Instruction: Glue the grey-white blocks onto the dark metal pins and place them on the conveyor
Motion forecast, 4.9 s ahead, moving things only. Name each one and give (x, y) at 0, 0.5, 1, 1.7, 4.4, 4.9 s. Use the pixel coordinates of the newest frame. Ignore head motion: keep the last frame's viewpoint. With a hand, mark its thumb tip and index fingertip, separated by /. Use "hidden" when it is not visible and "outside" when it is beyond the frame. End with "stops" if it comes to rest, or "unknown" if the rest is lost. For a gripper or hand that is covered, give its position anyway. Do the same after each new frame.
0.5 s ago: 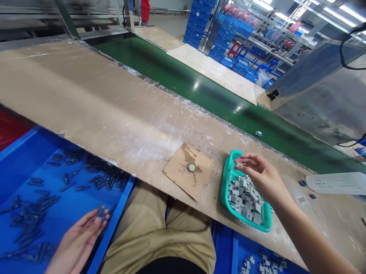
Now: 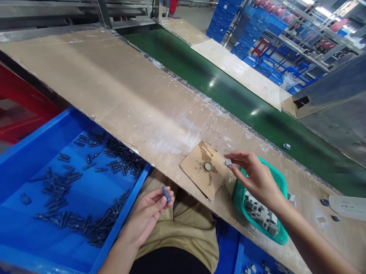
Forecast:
grey-white block: (228, 162) (207, 166) (211, 163) (211, 194) (292, 149) (292, 149)
dark metal pin: (166, 194) (179, 193) (182, 200) (201, 199) (292, 152) (292, 152)
grey-white block: hidden hidden hidden hidden (268, 176) (218, 169)
dark metal pin: hidden hidden hidden hidden (133, 192) (158, 194)
left hand: (168, 195)/(169, 189) (180, 197)/(175, 194) (184, 201)/(180, 195) (195, 200)/(202, 199) (121, 196)/(117, 189) (161, 194)/(159, 186)
right hand: (231, 166)/(232, 157) (214, 168)/(210, 161) (214, 170)/(223, 160) (212, 201)/(236, 196) (273, 178)/(272, 174) (222, 173)/(216, 159)

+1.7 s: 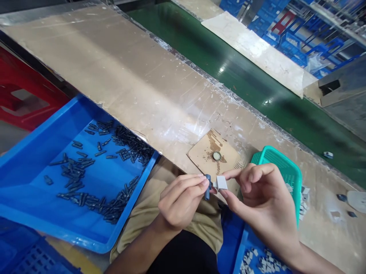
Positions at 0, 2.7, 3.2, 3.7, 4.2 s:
grey-white block: (221, 182) (315, 139) stops
dark metal pin: (208, 186) (315, 141) stops
grey-white block: hidden (281, 167) (228, 158) (216, 155) (225, 160)
dark metal pin: hidden (142, 177) (166, 180) (181, 184) (195, 182)
left hand: (204, 187)/(212, 186) (130, 181)/(126, 174) (169, 180)/(166, 173) (182, 181)/(180, 179) (193, 177)/(194, 176)
right hand: (223, 189)/(250, 184) (288, 169)/(286, 165) (232, 162)/(226, 148) (221, 157)/(211, 144) (227, 165)/(229, 144)

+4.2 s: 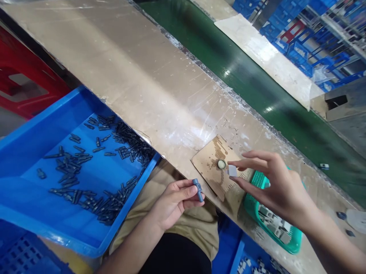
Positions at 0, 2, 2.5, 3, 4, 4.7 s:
grey-white block: (232, 170) outside stops
dark metal pin: (198, 190) outside stops
grey-white block: hidden hidden hidden (293, 184) (223, 165) (237, 200)
dark metal pin: hidden hidden hidden (134, 182) (192, 193) (217, 191)
right hand: (236, 178)/(240, 156) (325, 156)/(333, 154) (278, 187)/(262, 179) (296, 183)/(283, 180) (226, 168)/(226, 161) (246, 213)/(262, 208)

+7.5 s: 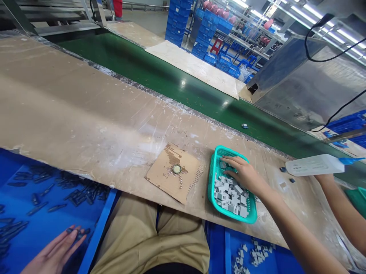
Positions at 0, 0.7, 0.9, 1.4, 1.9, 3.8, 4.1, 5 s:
grey-white block: hidden (178, 174) (165, 174) (162, 178) (164, 211) (244, 128) stops
dark metal pin: (75, 231) (136, 214) (153, 214) (170, 198) (185, 197) (243, 131) stops
grey-white block: hidden hidden hidden hidden hidden (232, 163) (223, 164) (178, 170)
left hand: (77, 233)/(71, 232) (132, 216)/(132, 209) (140, 218)/(145, 211) (150, 204)/(156, 204) (165, 204)/(173, 202) unknown
right hand: (224, 169)/(219, 161) (188, 175)/(185, 170) (178, 174)/(176, 168) (182, 180)/(183, 171) (183, 212)/(199, 213) (232, 164)/(228, 159) (222, 168)/(216, 160) (178, 174)/(174, 165)

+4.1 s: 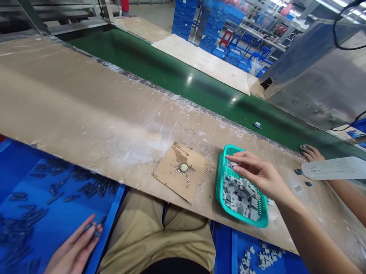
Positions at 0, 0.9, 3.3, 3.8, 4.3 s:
grey-white block: (233, 164) (185, 168) (274, 125) stops
dark metal pin: hidden (153, 208) (273, 127) stops
right hand: (233, 169)/(226, 159) (185, 173)/(181, 163) (246, 165)/(247, 162) (240, 163)/(233, 162) (238, 165)/(230, 157)

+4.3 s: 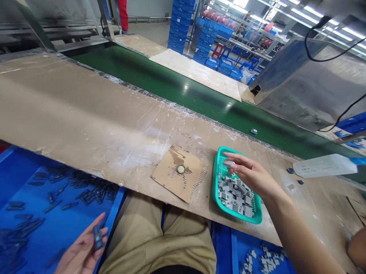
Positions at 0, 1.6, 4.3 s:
grey-white block: (230, 165) (172, 201) (246, 135)
dark metal pin: (97, 237) (183, 199) (245, 138)
left hand: (105, 233)/(102, 219) (170, 203)/(175, 200) unknown
right hand: (229, 163)/(223, 157) (184, 210)/(186, 190) (229, 165)/(224, 163)

